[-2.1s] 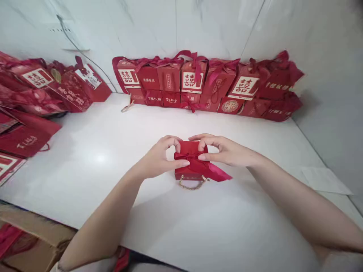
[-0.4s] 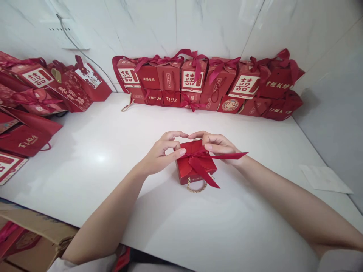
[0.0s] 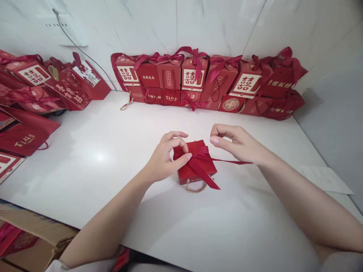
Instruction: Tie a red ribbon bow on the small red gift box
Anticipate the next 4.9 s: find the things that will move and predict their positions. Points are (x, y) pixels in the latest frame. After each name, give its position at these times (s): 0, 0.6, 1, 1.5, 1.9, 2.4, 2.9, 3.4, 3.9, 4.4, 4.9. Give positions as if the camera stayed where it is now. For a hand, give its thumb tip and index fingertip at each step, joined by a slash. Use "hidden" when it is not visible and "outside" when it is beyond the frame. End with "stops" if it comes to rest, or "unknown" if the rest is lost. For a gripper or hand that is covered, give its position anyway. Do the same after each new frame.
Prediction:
red satin ribbon: (197, 157) (197, 156) (194, 157) (192, 156) (195, 156) (195, 155) (193, 155) (191, 157) (193, 158) (193, 160) (189, 160)
left hand: (190, 155)/(188, 157) (189, 158)/(191, 158) (182, 156)/(184, 155) (182, 153)/(179, 160) (188, 153)/(177, 161) (185, 155)/(179, 161) (187, 154)/(182, 159) (193, 160)/(188, 159) (192, 156)/(187, 158) (188, 169)/(183, 162) (189, 169)/(187, 159)
right hand: (207, 144)/(214, 147) (211, 175)/(213, 182) (216, 206)/(211, 200) (195, 184)/(197, 173) (233, 159)/(227, 166) (213, 163)/(212, 167) (202, 173)/(201, 171) (189, 206)/(183, 203) (207, 162)/(216, 168) (220, 180)/(230, 184) (201, 166)/(202, 165)

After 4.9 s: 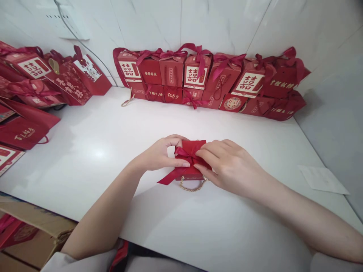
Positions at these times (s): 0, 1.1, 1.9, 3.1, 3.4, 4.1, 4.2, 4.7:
red satin ribbon: (190, 156) (190, 157) (192, 157) (190, 150) (190, 149) (200, 155) stops
left hand: (190, 165)/(188, 156) (188, 149)/(175, 160) (187, 152)/(176, 160) (182, 138)/(188, 144) (180, 138)/(189, 130) (197, 153)/(195, 155) (198, 157)/(195, 157) (197, 157)/(194, 158)
right hand: (202, 162)/(203, 162) (207, 166)/(216, 175) (199, 152)/(203, 159) (208, 145)/(212, 155) (212, 145)/(214, 155) (202, 140)/(205, 153) (201, 141)/(206, 154) (211, 127)/(203, 144)

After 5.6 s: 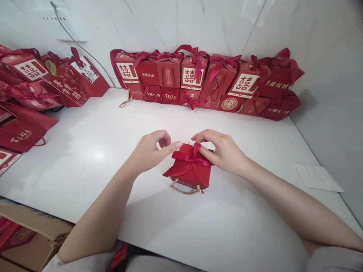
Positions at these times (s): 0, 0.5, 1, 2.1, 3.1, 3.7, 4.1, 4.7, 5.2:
small red gift box with gold handles: (191, 166) (192, 164) (192, 161) (188, 163) (187, 163) (190, 165) (187, 155) (185, 157) (185, 161)
red satin ribbon: (192, 159) (192, 157) (191, 154) (189, 155) (190, 155) (191, 158) (183, 147) (186, 147) (189, 152)
left hand: (178, 147)/(171, 150) (183, 166)/(164, 171) (180, 168)/(171, 176) (185, 144)/(175, 159) (184, 147)/(170, 158) (184, 148)/(178, 161) (176, 138)/(179, 147) (183, 148)/(179, 152) (185, 151)/(181, 153)
right hand: (202, 147)/(197, 146) (204, 143)/(192, 138) (207, 143)/(197, 139) (204, 151)/(196, 143) (214, 172)/(216, 181) (214, 175)/(212, 178) (207, 133)/(203, 128) (187, 182)/(176, 180) (202, 206)/(193, 213)

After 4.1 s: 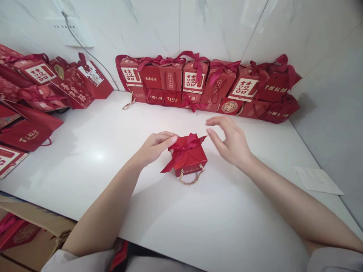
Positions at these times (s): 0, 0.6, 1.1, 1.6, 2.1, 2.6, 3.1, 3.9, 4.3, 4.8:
small red gift box with gold handles: (188, 156) (186, 157) (187, 161) (186, 161) (187, 162) (187, 162) (187, 162) (191, 165) (191, 163) (191, 161)
red satin ribbon: (185, 148) (188, 147) (190, 153) (188, 153) (188, 157) (189, 157) (190, 156) (194, 161) (192, 155) (191, 155)
left hand: (178, 138)/(181, 148) (185, 149)/(181, 153) (186, 152)/(182, 153) (187, 154)/(181, 154) (188, 158)/(184, 155) (188, 157)/(184, 156) (190, 153)/(184, 151) (193, 161)/(192, 160) (187, 150)/(178, 158) (186, 144)/(188, 154)
right hand: (208, 135)/(204, 130) (188, 181)/(177, 179) (202, 204)/(194, 210) (205, 151)/(212, 160) (212, 179)/(215, 186) (202, 139)/(195, 140) (197, 149)/(201, 164) (198, 152)/(208, 160) (202, 143)/(197, 155) (206, 140)/(204, 157)

